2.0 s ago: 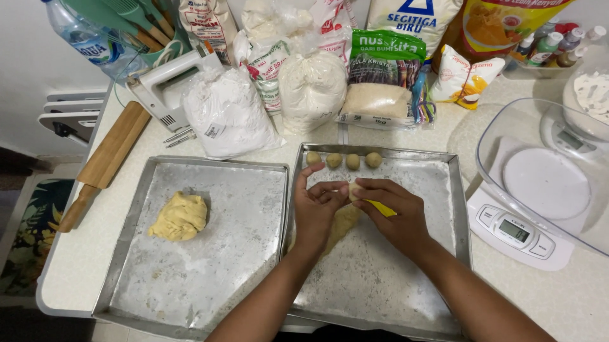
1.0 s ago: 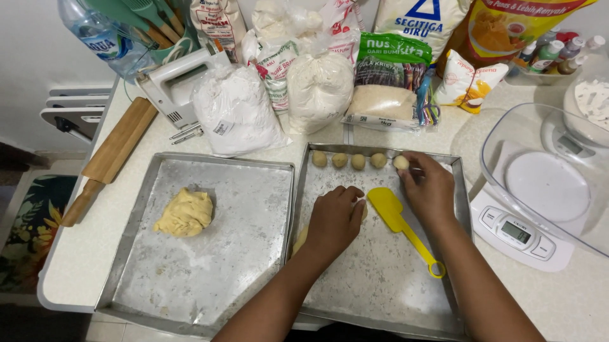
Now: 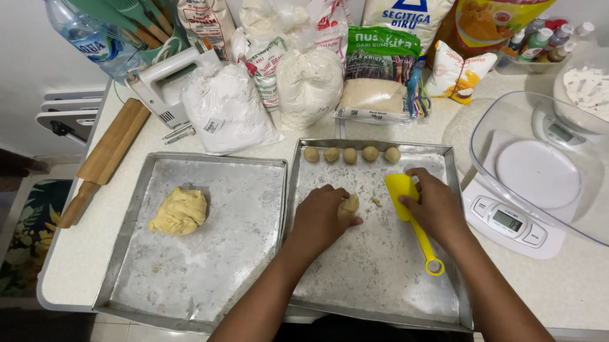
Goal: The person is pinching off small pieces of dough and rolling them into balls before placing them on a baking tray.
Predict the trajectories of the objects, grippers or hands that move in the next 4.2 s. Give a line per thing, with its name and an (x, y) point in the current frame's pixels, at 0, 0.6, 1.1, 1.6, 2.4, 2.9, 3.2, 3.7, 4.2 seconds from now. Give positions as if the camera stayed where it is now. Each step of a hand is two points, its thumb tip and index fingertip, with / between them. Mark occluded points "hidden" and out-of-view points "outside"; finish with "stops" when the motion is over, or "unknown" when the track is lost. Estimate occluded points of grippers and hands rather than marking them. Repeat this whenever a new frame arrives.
yellow plastic spatula: (410, 215) (412, 214) (412, 214) (412, 214) (412, 214) (412, 214) (412, 214) (410, 212) (389, 202)
elongated log of dough: (330, 217) (329, 218) (312, 228) (313, 225) (318, 221) (325, 218) stops
left hand: (354, 220)/(347, 199) (352, 220)/(346, 202) (358, 225)/(356, 206) (346, 202)/(346, 201) (374, 218)/(344, 179) (357, 211)/(352, 204) (366, 208)/(359, 192) (360, 210)/(360, 207) (366, 209)/(364, 206)
right hand: (406, 199)/(410, 174) (360, 202)/(352, 195) (405, 184)/(399, 173) (393, 200)/(387, 190) (357, 200)/(347, 192) (372, 190)/(366, 189) (374, 191)/(367, 185) (411, 191)/(417, 175) (386, 189)/(388, 178)

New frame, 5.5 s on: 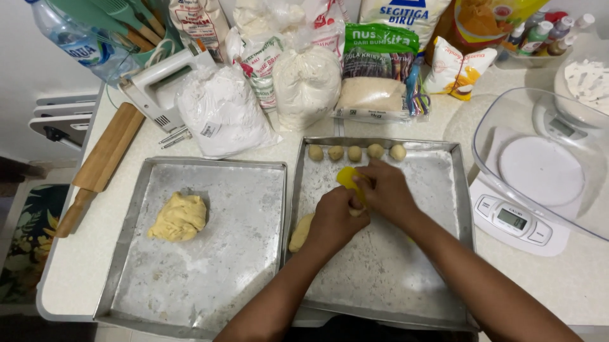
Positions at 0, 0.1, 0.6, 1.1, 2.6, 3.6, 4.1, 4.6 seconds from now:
yellow plastic spatula: (356, 189) (384, 192) (401, 195) (401, 207) stops
elongated log of dough: (322, 225) (323, 228) (329, 235) (335, 235) stops
left hand: (367, 213)/(358, 211) (365, 216)/(357, 211) (363, 213)/(356, 198) (372, 197)/(369, 179) (374, 199)/(365, 184) (371, 193)/(365, 197) (377, 202)/(369, 186) (374, 196)/(368, 190)
right hand: (358, 180)/(353, 174) (375, 169)/(378, 159) (396, 191)/(397, 170) (378, 193)/(370, 178) (368, 199)/(366, 191) (397, 178)/(375, 176) (375, 199)/(370, 186) (379, 192)/(374, 178)

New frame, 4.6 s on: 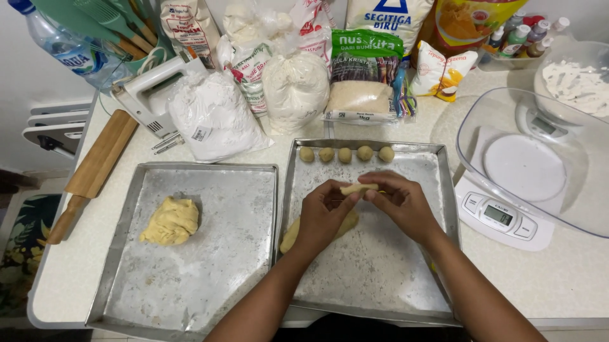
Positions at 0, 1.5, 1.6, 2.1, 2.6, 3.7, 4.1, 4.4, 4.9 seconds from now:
yellow plastic spatula: (433, 266) (354, 182) (355, 182) (389, 193) (389, 193) (389, 193) (385, 194) (384, 179) (393, 187)
small piece of dough: (359, 189) hidden hidden (365, 192) (530, 165) (516, 165) stops
left hand: (361, 195)/(356, 189) (360, 211)/(367, 206) (361, 211)/(369, 208) (352, 200)/(360, 181) (359, 205)/(366, 195) (350, 201)/(359, 195) (358, 204)/(356, 188) (354, 202)/(354, 188) (358, 207)/(359, 196)
right hand: (367, 191)/(362, 178) (361, 184)/(359, 186) (361, 183)/(359, 184) (361, 191)/(358, 174) (525, 156)/(537, 153) (372, 201)/(368, 195) (376, 203)/(377, 182) (394, 191)/(386, 179) (391, 187)/(392, 174)

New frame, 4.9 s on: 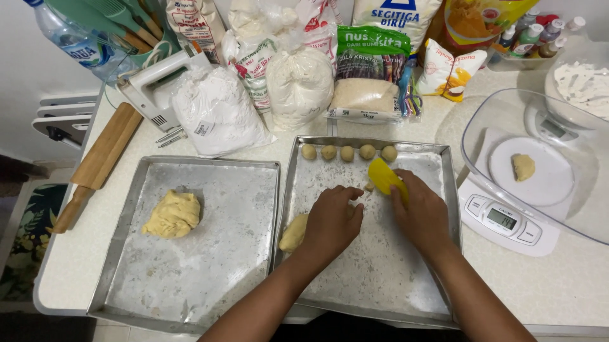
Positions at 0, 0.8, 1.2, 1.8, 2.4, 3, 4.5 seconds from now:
yellow plastic spatula: (395, 187) (403, 205) stops
small piece of dough: (522, 167) (522, 167) (522, 167) (522, 167) (522, 167) (522, 167) (370, 178)
tiny scrap of dough: (369, 187) (512, 147) (527, 157) hidden hidden hidden hidden
left hand: (360, 206)/(361, 195) (360, 213)/(362, 199) (349, 208)/(353, 197) (351, 209)/(354, 201) (352, 210)/(354, 208) (360, 215)/(357, 211) (352, 187)/(358, 168)
right hand: (394, 187)/(395, 174) (514, 152)/(520, 142) (533, 154)/(530, 156) (386, 197)/(380, 190) (388, 195)/(384, 191) (472, 158)/(465, 142) (361, 187)/(361, 162)

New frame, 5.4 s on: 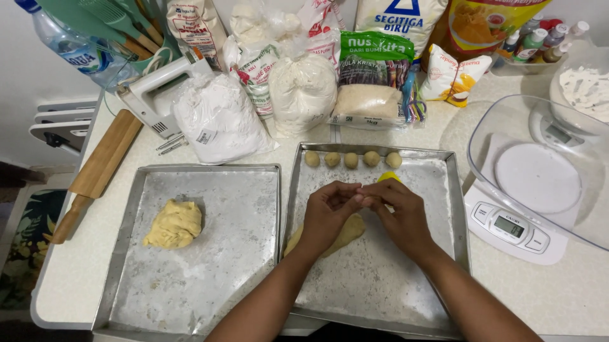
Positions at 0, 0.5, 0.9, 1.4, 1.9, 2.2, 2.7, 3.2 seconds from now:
yellow plastic spatula: (390, 179) (390, 179) (392, 196) (394, 189) (371, 196) (363, 190) (379, 205) (389, 214)
small piece of dough: (363, 197) (363, 190) (366, 199) (365, 203) (362, 205) (398, 193) (462, 172) (533, 148)
left hand: (365, 198)/(363, 186) (365, 193)/(359, 192) (364, 198)/(361, 186) (368, 208)/(361, 194) (366, 209)/(364, 201) (366, 210)/(362, 202) (363, 192)/(355, 188) (373, 212)/(368, 195)
right hand: (365, 198)/(357, 189) (363, 193)/(362, 179) (381, 177)/(375, 171) (391, 190)/(393, 176) (378, 200)/(375, 199) (371, 195)/(368, 193) (379, 181)/(377, 175) (525, 148)/(538, 144)

